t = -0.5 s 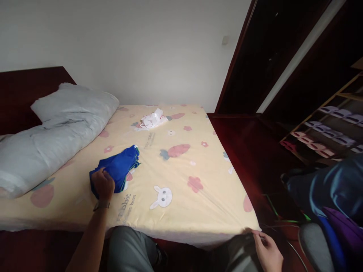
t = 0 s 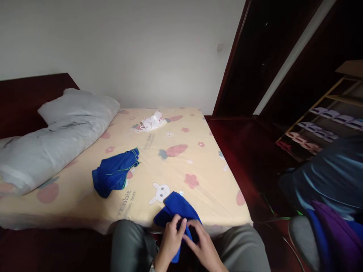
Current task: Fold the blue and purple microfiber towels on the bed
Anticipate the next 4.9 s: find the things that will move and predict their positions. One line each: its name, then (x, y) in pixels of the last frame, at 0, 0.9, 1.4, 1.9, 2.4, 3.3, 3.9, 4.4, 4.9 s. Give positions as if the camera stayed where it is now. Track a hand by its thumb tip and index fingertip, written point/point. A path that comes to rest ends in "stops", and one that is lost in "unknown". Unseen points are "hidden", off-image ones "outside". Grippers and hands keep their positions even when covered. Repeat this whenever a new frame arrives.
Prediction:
plain blue microfiber towel: (177, 210) (211, 260) (210, 256) (192, 240) (195, 245) outside (191, 237) (185, 214) (187, 193)
left hand: (186, 223)/(186, 226) (184, 223)/(177, 209) (175, 224)/(176, 218) (188, 243)/(188, 229) (196, 252)/(196, 235) (155, 270)/(154, 255) unknown
right hand: (187, 235)/(186, 225) (209, 222)/(203, 219) (222, 217)/(218, 216) (195, 258)/(194, 244) (199, 266)/(191, 257) outside unknown

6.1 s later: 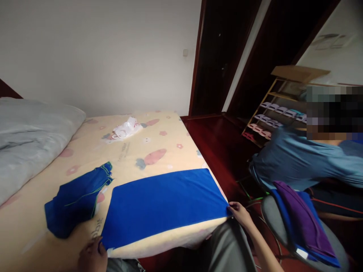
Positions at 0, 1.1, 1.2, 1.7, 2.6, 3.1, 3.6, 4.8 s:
plain blue microfiber towel: (166, 205) (158, 203) (152, 206) (139, 216) (124, 212) (163, 242) (181, 219) (170, 204)
left hand: (105, 240)/(107, 235) (194, 215)/(194, 211) (171, 220)/(168, 213) (102, 245)/(102, 247) (78, 252)/(79, 254) (83, 267)/(76, 265) (142, 179)/(140, 177) (146, 236)/(144, 243)
right hand: (229, 205)/(229, 204) (191, 161)/(193, 162) (175, 162)/(179, 164) (122, 186)/(119, 185) (127, 171)/(129, 171) (220, 207)/(219, 204) (200, 169)/(200, 168) (202, 218)/(206, 224)

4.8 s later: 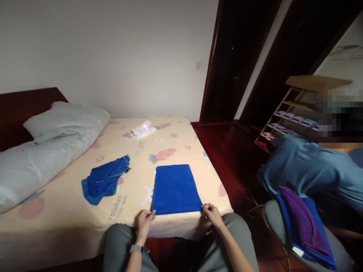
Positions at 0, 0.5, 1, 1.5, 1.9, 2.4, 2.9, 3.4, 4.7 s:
left hand: (156, 210)/(153, 216) (155, 217)/(153, 221) (154, 216)/(156, 211) (154, 205)/(154, 205) (153, 203)/(153, 204) (154, 204)/(154, 207) (153, 205)/(153, 205) (153, 205)/(154, 206) (172, 220)/(173, 207)
right hand: (202, 204)/(206, 210) (202, 209)/(201, 209) (202, 206)/(199, 204) (200, 198)/(198, 198) (198, 199)/(197, 202) (198, 200)/(196, 202) (200, 200)/(199, 202) (199, 200)/(200, 203) (179, 219)/(176, 206)

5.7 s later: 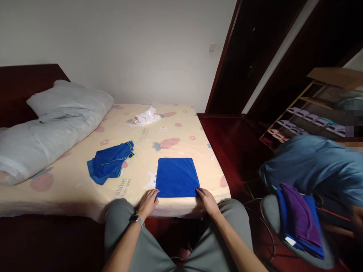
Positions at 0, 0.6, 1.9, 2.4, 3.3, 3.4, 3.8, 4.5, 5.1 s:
left hand: (156, 198)/(161, 191) (153, 201)/(160, 198) (154, 192)/(155, 188) (157, 193)/(158, 189) (171, 205)/(174, 192) (168, 204)/(171, 192) (157, 199)/(163, 191) (157, 192)/(158, 186) (156, 192)/(157, 187)
right hand: (201, 197)/(195, 189) (204, 201)/(196, 195) (202, 190)/(199, 189) (200, 191)/(202, 192) (186, 203)/(183, 191) (189, 202)/(186, 190) (203, 200)/(194, 190) (200, 193)/(198, 187) (202, 191)/(199, 190)

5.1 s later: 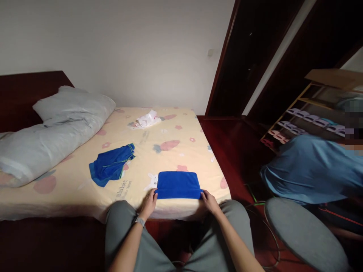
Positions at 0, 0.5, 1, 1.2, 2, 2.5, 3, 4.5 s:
plain blue microfiber towel: (178, 185) (179, 186) (179, 185) (179, 185) (179, 184) (179, 180) (179, 180) (178, 177)
left hand: (156, 194)/(157, 189) (158, 193)/(159, 188) (166, 197)/(169, 189) (175, 205)/(179, 194) (158, 197)/(163, 190) (158, 186)/(158, 182) (160, 182)/(160, 178) (162, 177)/(160, 179)
right hand: (202, 192)/(200, 191) (202, 191)/(201, 189) (198, 193)/(196, 187) (186, 204)/(182, 192) (202, 197)/(196, 188) (201, 185)/(199, 182) (200, 182)/(200, 176) (197, 177)/(197, 179)

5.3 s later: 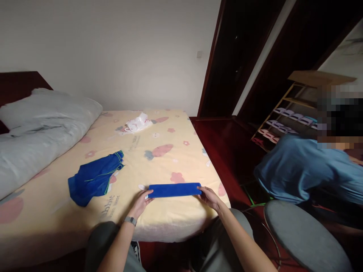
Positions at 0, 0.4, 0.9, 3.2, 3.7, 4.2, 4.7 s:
plain blue microfiber towel: (175, 190) (187, 175) (192, 148) (190, 151) stops
blue towels with green trim: (95, 177) (95, 177) (95, 177) hidden (83, 155) (85, 151) (85, 175)
left hand: (153, 192)/(151, 190) (168, 175)/(165, 174) (176, 149)/(175, 148) unknown
right hand: (197, 187)/(200, 189) (209, 171)/(211, 169) (208, 147)/(209, 148) (217, 186)/(217, 188) stops

